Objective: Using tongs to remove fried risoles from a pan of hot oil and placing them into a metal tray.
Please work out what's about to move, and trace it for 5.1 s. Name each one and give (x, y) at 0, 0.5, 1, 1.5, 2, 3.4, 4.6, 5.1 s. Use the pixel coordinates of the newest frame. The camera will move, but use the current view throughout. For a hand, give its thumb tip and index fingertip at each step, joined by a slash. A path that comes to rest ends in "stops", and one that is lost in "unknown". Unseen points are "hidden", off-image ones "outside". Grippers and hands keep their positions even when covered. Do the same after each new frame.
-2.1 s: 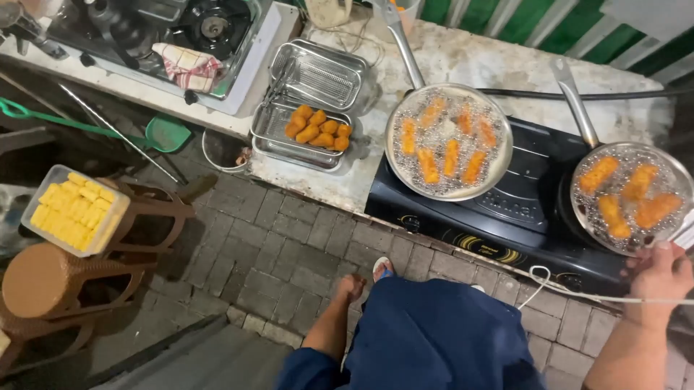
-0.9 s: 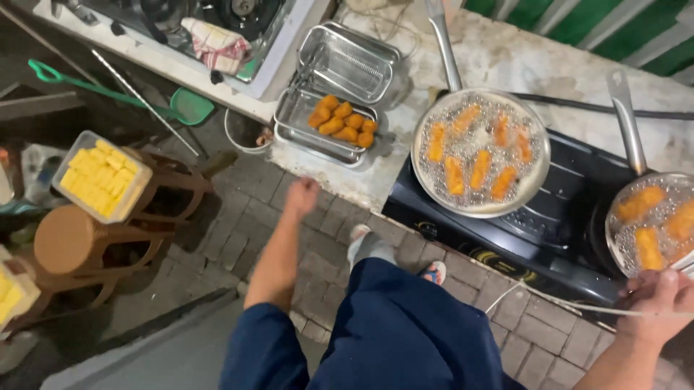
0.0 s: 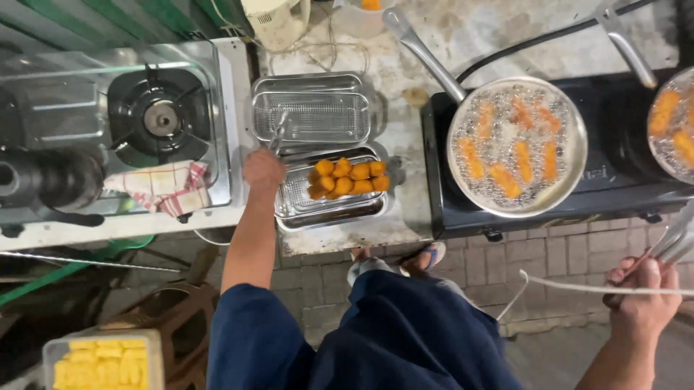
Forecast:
metal tongs with red grips: (657, 251) (624, 265) (596, 204) (580, 192) (542, 191) (600, 200) (609, 204) (611, 186)
metal tray with wire basket of risoles: (331, 187) (331, 187) (331, 187) (329, 192) (327, 193) (445, 200) (484, 216) (470, 200)
small steel tongs: (279, 132) (311, 121) (306, 123) stops
fried risole: (524, 161) (524, 161) (524, 161) (524, 161) (522, 158) (560, 165) (517, 186) (497, 169)
left hand: (287, 159)/(261, 158) (293, 133)/(291, 105) (320, 220)/(330, 219) (326, 228)/(334, 236) (334, 219)/(333, 226) (410, 212)/(387, 211) (455, 221)/(449, 226) (440, 214)/(420, 217)
right hand: (647, 260)/(645, 263) (614, 270)/(609, 275) (580, 231)/(579, 232) (563, 227)/(569, 231) (541, 220)/(565, 228) (618, 233)/(613, 229) (637, 227)/(643, 241) (616, 217)/(620, 222)

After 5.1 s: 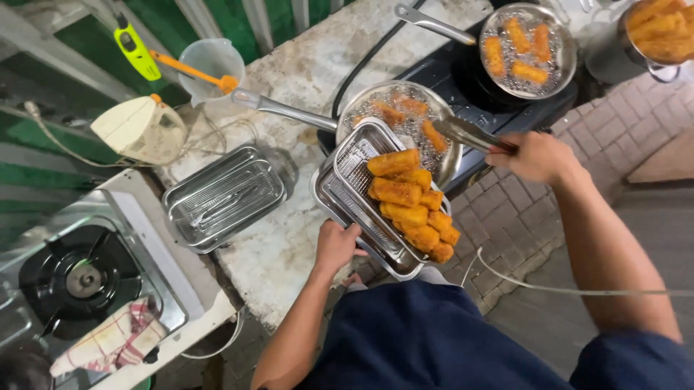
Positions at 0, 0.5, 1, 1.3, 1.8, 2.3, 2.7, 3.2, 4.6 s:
metal tongs with red grips: (473, 135) (464, 168) (468, 144) (452, 145) (473, 148) (480, 147) (481, 150) (449, 181) (438, 120)
metal tray with wire basket of risoles: (380, 202) (385, 202) (387, 206) (396, 208) (406, 211) (413, 213) (416, 209) (419, 218) (413, 220)
fried risole: (394, 163) (397, 163) (395, 164) (401, 165) (413, 167) (424, 167) (430, 165) hidden hidden
fried risole: (434, 135) (434, 135) (434, 135) (432, 134) (443, 136) (441, 136) (432, 138) (426, 183) (408, 181)
left hand: (357, 229)/(339, 242) (362, 225)/(348, 235) (364, 228)/(359, 233) (370, 232)/(365, 236) (378, 227)/(372, 230) (384, 226)/(391, 230) (386, 229)/(375, 239) (389, 235)/(393, 233) (386, 242)/(374, 242)
right hand: (489, 158)/(498, 159) (484, 190)/(485, 185) (470, 168)/(487, 162) (461, 168)/(472, 154) (488, 164)/(493, 162) (503, 168)/(500, 158) (507, 172)/(502, 165) (483, 182)/(512, 175) (456, 138)/(461, 122)

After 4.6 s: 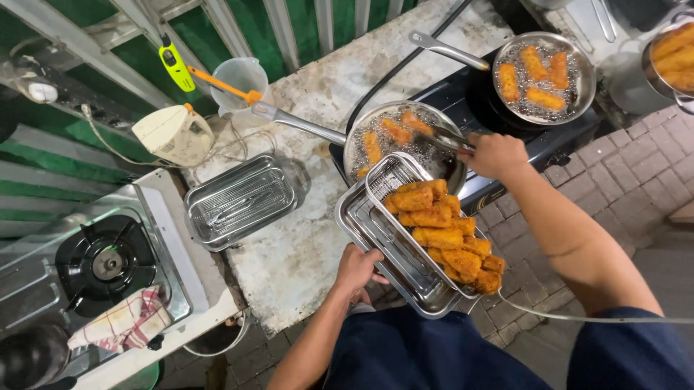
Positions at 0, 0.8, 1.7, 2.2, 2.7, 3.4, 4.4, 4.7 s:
metal tongs with red grips: (445, 141) (477, 151) (493, 151) (461, 159) (473, 152) (418, 140) (481, 141) (454, 167)
fried risole: (412, 198) (405, 186) (412, 191) (424, 200) (425, 207) (409, 208) (409, 194) (418, 197)
fried risole: (418, 124) (447, 141) (456, 143) (426, 174) (419, 181) (407, 180) (406, 167) (404, 174)
fried risole: (396, 131) (396, 131) (396, 131) (396, 131) (396, 131) (397, 128) (436, 131) (423, 178)
left hand: (382, 255)/(373, 255) (376, 245)/(365, 245) (384, 246)/(362, 252) (388, 251)/(366, 262) (389, 257)/(368, 269) (378, 263)/(369, 266) (380, 248)/(360, 262) (382, 248)/(364, 261)
right hand: (461, 159)/(469, 144) (494, 171)/(503, 154) (515, 172)/(518, 160) (494, 167)/(510, 163) (505, 160)/(522, 160) (438, 154)/(441, 147) (509, 160)/(509, 139) (485, 175)/(492, 175)

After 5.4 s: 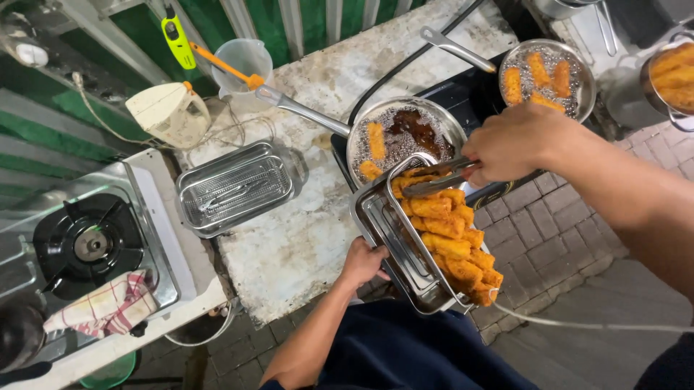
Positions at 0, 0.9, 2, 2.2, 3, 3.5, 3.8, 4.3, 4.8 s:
metal tongs with red grips: (440, 177) (408, 148) (476, 138) (491, 134) (509, 137) (499, 133) (503, 172) (479, 186) (457, 181)
metal tray with wire basket of risoles: (421, 234) (392, 245) (397, 219) (395, 208) (400, 197) (393, 193) (392, 185) (400, 193) (405, 207)
fried risole: (427, 206) (390, 215) (391, 185) (392, 173) (394, 160) (386, 158) (384, 151) (398, 157) (404, 171)
fried risole: (421, 184) (379, 195) (379, 166) (380, 154) (382, 142) (373, 141) (372, 133) (385, 139) (391, 152)
fried risole: (376, 140) (381, 138) (443, 125) (460, 121) (474, 126) (467, 121) (454, 157) (438, 188) (433, 197)
left hand: (390, 251)/(368, 261) (361, 266)/(353, 274) (365, 239)/(353, 241) (366, 226)/(354, 231) (375, 217)/(359, 231) (369, 216)/(351, 228) (370, 210)/(352, 223) (376, 216)/(363, 226) (381, 227)/(382, 234)
right hand: (470, 182)/(491, 174) (422, 164)/(433, 160) (495, 159)/(495, 155) (519, 154)/(516, 148) (537, 156)/(536, 153) (526, 156)/(523, 156) (536, 195)/(522, 176) (506, 198)/(505, 182) (488, 181)/(516, 173)

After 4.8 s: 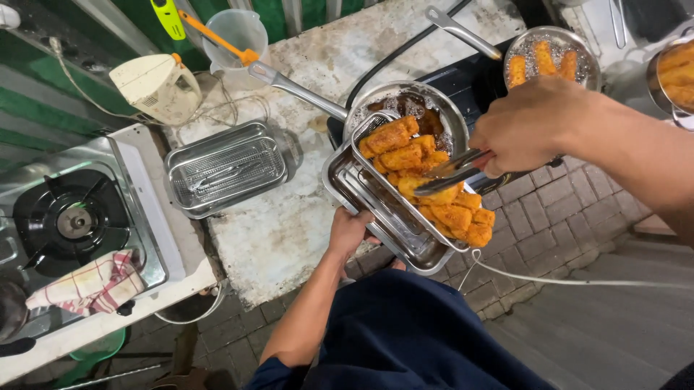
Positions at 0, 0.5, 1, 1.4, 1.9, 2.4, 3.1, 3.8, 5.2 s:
metal tongs with red grips: (453, 172) (468, 163) (477, 170) (521, 109) (463, 149) (451, 171) (457, 149) (449, 157) (495, 143)
metal tray with wire basket of risoles: (399, 195) (393, 194) (393, 194) (390, 193) (362, 187) (308, 226) (336, 224) (363, 208) (405, 187)
fried risole: (399, 158) (392, 155) (393, 155) (383, 155) (346, 142) (283, 188) (314, 190) (345, 172) (404, 148)
fried risole: (387, 138) (377, 136) (380, 136) (368, 137) (333, 122) (268, 168) (297, 173) (329, 155) (390, 126)
fried risole: (427, 188) (423, 180) (426, 184) (415, 184) (374, 179) (308, 226) (346, 221) (378, 201) (433, 181)
fried risole: hidden hidden hidden hidden hidden (421, 169) (423, 147) (423, 140) (443, 137)
left hand: (373, 215)/(374, 221) (367, 214)/(370, 215) (367, 215)/(373, 216) (365, 216)/(348, 227) (337, 203)/(323, 199) (281, 251)/(268, 264) (310, 256)/(298, 252) (335, 228)/(322, 225) (374, 202)/(363, 209)
right hand: (485, 173)/(515, 167) (502, 171)/(484, 147) (499, 178)/(476, 147) (553, 133)/(556, 113) (483, 171)/(483, 156) (471, 187)/(476, 179) (478, 172)/(487, 163) (460, 178)/(465, 169) (528, 159)/(520, 134)

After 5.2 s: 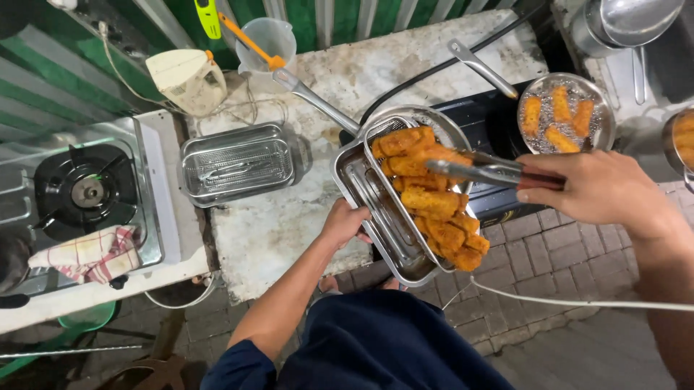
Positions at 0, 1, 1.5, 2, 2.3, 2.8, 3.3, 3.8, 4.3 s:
metal tongs with red grips: (493, 173) (491, 133) (417, 196) (434, 179) (424, 177) (465, 173) (465, 153) (429, 172) (470, 176)
metal tray with wire basket of risoles: (403, 204) (359, 206) (293, 229) (300, 224) (310, 218) (355, 209) (394, 213) (404, 225) (394, 221)
fried risole: (408, 166) (355, 171) (277, 197) (285, 192) (296, 187) (351, 171) hidden hidden hidden
fried risole: (397, 143) (346, 151) (261, 180) (269, 175) (282, 171) (340, 152) (389, 157) hidden hidden
fried risole: (432, 202) (380, 210) (307, 232) (317, 224) (329, 220) (378, 206) (424, 218) (434, 231) (424, 225)
fried risole: (445, 160) (367, 189) (288, 215) (299, 208) (311, 203) (366, 187) (415, 195) (425, 209) (415, 205)
fried risole: (374, 174) (374, 174) (374, 174) (407, 167) (414, 162) (445, 155) (423, 160) (411, 184) (397, 182)
left hand: (371, 214)/(359, 218) (328, 225)/(330, 219) (270, 251)/(263, 238) (275, 245)/(256, 245) (284, 245)/(268, 246) (323, 225)/(332, 219) (361, 223)/(372, 213) (373, 232)/(381, 227) (367, 230)/(375, 228)
right hand: (523, 193)/(519, 168) (506, 158)/(513, 159) (400, 211)/(421, 192) (440, 200)/(461, 203) (431, 201)/(449, 200) (479, 199)/(483, 201) (490, 169)/(511, 169) (461, 178)/(486, 174) (496, 195)/(521, 192)

